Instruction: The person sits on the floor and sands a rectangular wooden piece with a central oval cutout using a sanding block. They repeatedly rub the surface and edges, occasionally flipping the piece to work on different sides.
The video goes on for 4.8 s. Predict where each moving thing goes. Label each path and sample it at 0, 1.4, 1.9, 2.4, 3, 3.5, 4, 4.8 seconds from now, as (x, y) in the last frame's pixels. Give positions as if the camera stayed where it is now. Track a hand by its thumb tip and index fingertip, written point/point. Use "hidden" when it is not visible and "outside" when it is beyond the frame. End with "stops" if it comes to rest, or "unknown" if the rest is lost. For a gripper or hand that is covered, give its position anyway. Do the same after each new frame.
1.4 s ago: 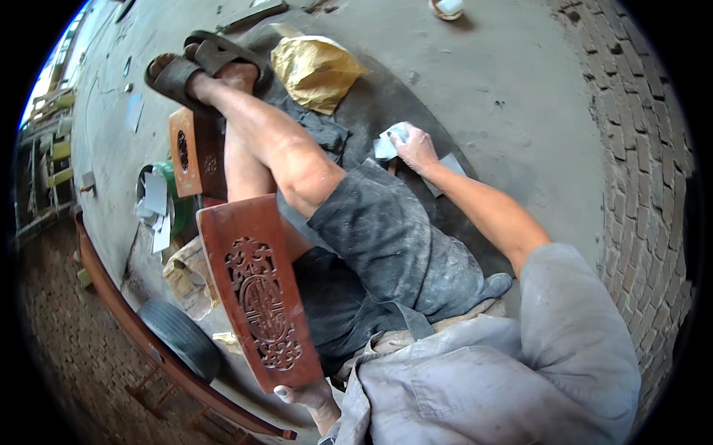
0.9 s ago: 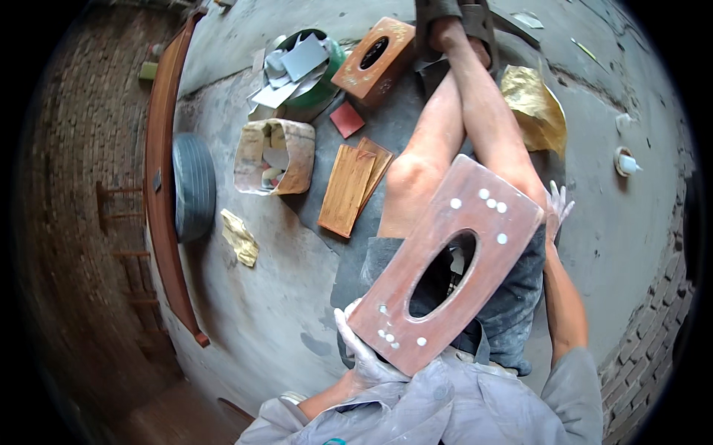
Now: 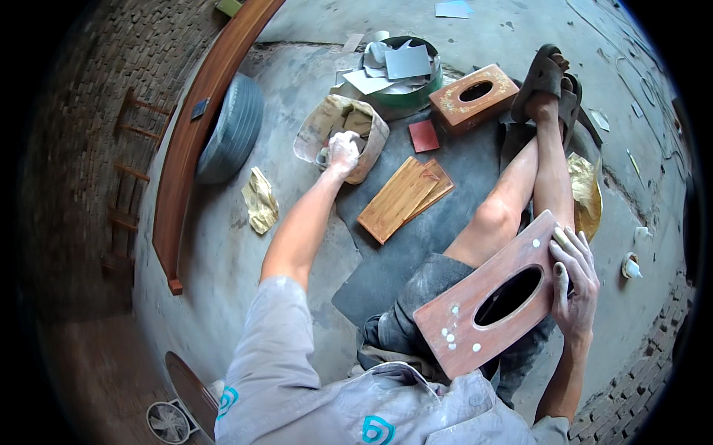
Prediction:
gray sandpaper sheet with yellow backing: hidden (356, 168) (442, 203) (510, 156) (499, 173) (492, 193) (483, 200) (475, 203)
left hand: (356, 141)/(356, 135) (350, 159)/(345, 159) (427, 186)/(427, 187) (457, 118)/(507, 131) (461, 163)/(472, 177) (455, 184)/(458, 197) (463, 197)/(465, 203) (432, 203)/(435, 228)
right hand: (558, 264)/(554, 242) (557, 261)/(553, 231) (461, 199)/(455, 202) (511, 155)/(498, 144) (522, 158)/(498, 157) (516, 177)/(478, 179) (505, 184)/(473, 189) (495, 188)/(469, 200)

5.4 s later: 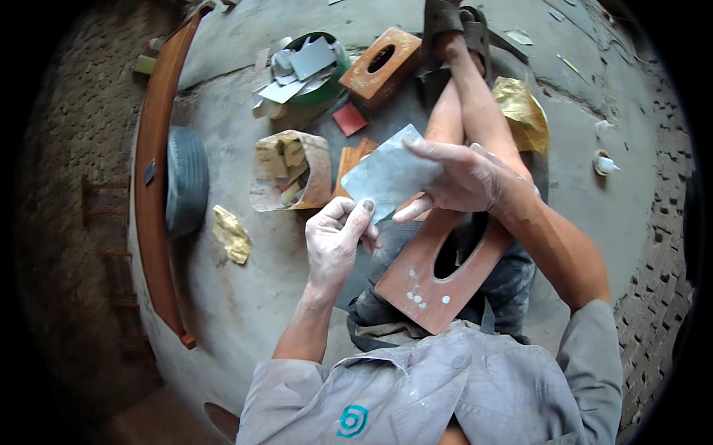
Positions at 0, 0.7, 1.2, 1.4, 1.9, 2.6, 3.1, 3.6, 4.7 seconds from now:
reddish wooden tissue box with white dots: (452, 250) (459, 244) (459, 256) (458, 260) stops
gray sandpaper sheet with yellow backing: (391, 174) (512, 168) (478, 175) (450, 249) (469, 181) (484, 194) (486, 187) (480, 203) (507, 215)
left hand: (365, 203)/(370, 218) (440, 256)/(425, 207) (448, 272)/(418, 213) (453, 274)/(428, 215) (443, 275)/(422, 215) (441, 271)/(421, 212) (440, 273)/(429, 217) stops
right hand: (409, 141)/(369, 166) (503, 171)/(491, 154) (492, 187)/(461, 149) (467, 251)/(429, 226) (468, 202)/(456, 166) (481, 204)/(469, 172) (486, 198)/(476, 165) (484, 218)/(467, 183) (508, 223)/(491, 193)

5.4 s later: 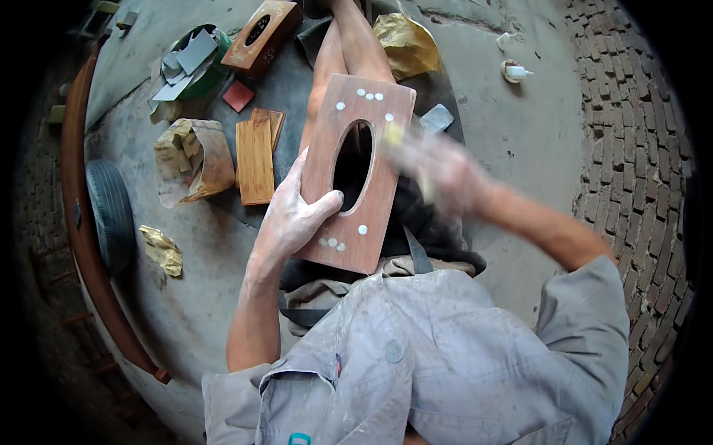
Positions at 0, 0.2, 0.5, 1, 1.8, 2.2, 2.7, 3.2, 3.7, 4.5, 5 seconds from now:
gray sandpaper sheet with yellow backing: (414, 167) (421, 180) (394, 262) (405, 207) (362, 179) (359, 229) (342, 223) (358, 226) (365, 214) (341, 154) (371, 141)
left hand: (336, 194)/(321, 149) (339, 196)/(324, 149) (344, 194)/(322, 146) (345, 187)/(324, 146) (347, 193)/(323, 146) (355, 268)/(303, 197) (361, 265)/(312, 196) (358, 265)/(310, 194) (354, 265)/(309, 197) (349, 265)/(308, 199) (347, 266)/(308, 202)
right hand: (419, 173)/(389, 146) (421, 184)/(390, 157) (401, 257)/(368, 243) (411, 208)/(377, 187) (373, 176)/(333, 164) (369, 220)/(329, 217) (354, 221)/(311, 207) (367, 222)/(326, 210) (374, 215)/(342, 200) (356, 159)/(328, 137) (383, 144)/(351, 118)

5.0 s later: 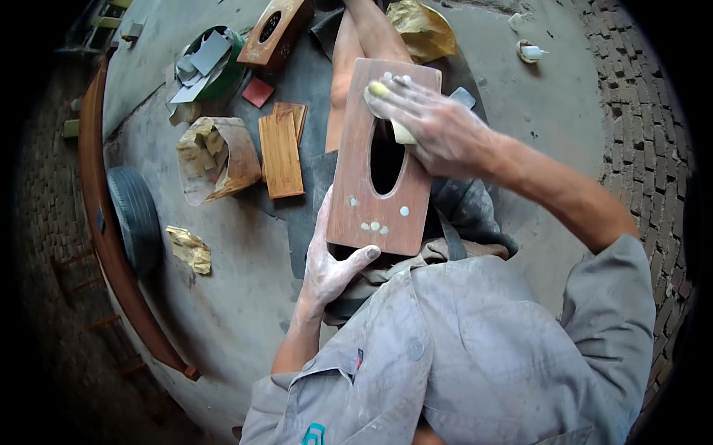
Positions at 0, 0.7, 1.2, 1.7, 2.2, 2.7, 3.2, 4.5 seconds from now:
reddish wooden tissue box with white dots: (385, 157) (382, 152) (380, 142) (388, 142) (404, 152) stops
gray sandpaper sheet with yellow backing: (397, 121) (440, 123) (449, 180) (489, 220) (464, 234) (429, 198) (446, 252) (430, 268)
left hand: (380, 248)/(337, 186) (352, 128)/(324, 95) (382, 96)/(404, 45) (345, 96)/(339, 44) (358, 100)/(359, 51) (360, 99)/(361, 50) (358, 99)/(360, 51) (365, 93)/(364, 52)
right hand: (409, 123)/(374, 99) (446, 138)/(420, 103) (452, 196)/(425, 160) (495, 237)/(477, 196) (468, 239)/(453, 194) (440, 210)/(427, 163) (454, 253)/(442, 216) (438, 265)/(409, 254)

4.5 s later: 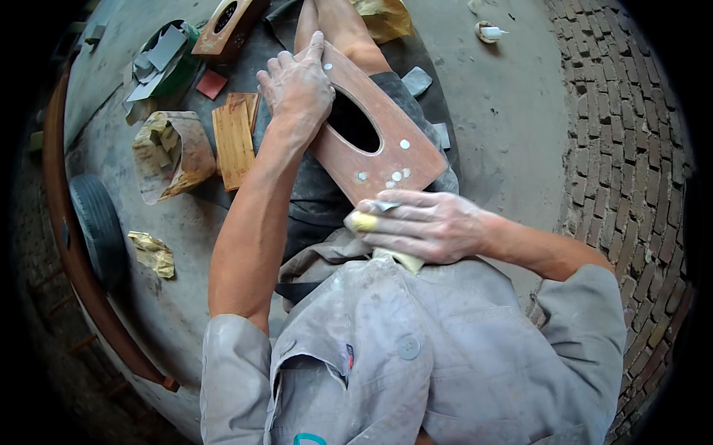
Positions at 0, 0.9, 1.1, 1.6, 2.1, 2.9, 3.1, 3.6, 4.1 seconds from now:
reddish wooden tissue box with white dots: (359, 130) (355, 136) (361, 136) (362, 134) (363, 137) (375, 124) (371, 136) (349, 134) (343, 137)
gray sandpaper sheet with yellow backing: (391, 247) (383, 146) (388, 176) (397, 211) (392, 163) (466, 166) (505, 86) (369, 53) (329, 61)
left hand: (315, 75)/(314, 35) (315, 77)/(311, 40) (318, 79)/(317, 33) (317, 82)/(315, 35) (323, 81)/(321, 35) (342, 65)/(346, 27) (369, 61)/(393, 31) (348, 158)/(292, 113) (352, 215)/(302, 162)
right hand: (400, 243)/(368, 234) (393, 152)/(367, 112) (406, 191)/(378, 146) (400, 211)/(380, 163) (407, 175)/(385, 129) (473, 186)/(450, 142) (512, 102)/(488, 68) (379, 61)/(332, 43) (349, 94)/(304, 78)

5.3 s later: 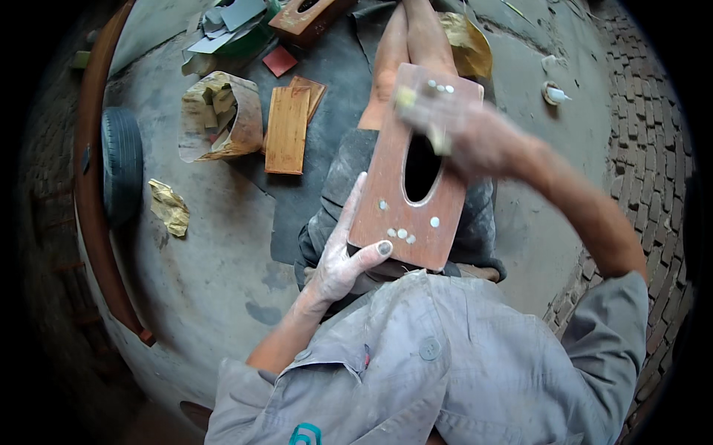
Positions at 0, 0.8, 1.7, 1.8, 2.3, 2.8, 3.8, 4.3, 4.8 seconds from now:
gray sandpaper sheet with yellow backing: (429, 128) (473, 157) (470, 153) (434, 206) (431, 159) (407, 246) (402, 256) (389, 267) (407, 254)
left hand: (388, 248)/(364, 177) (391, 247)/(369, 178) (397, 250)/(369, 177) (398, 251)/(367, 177) (411, 271)/(369, 180) (408, 269)/(366, 187) (408, 263)/(362, 180) (390, 240)/(377, 188) (410, 267)/(369, 182)
right hand: (443, 144)/(402, 115) (480, 158)/(448, 129) (463, 187)/(432, 159) (440, 208)/(404, 186) (437, 169)/(406, 136) (415, 244)/(380, 224) (413, 245)/(381, 226) (401, 256)/(370, 237) (408, 252)/(377, 232)

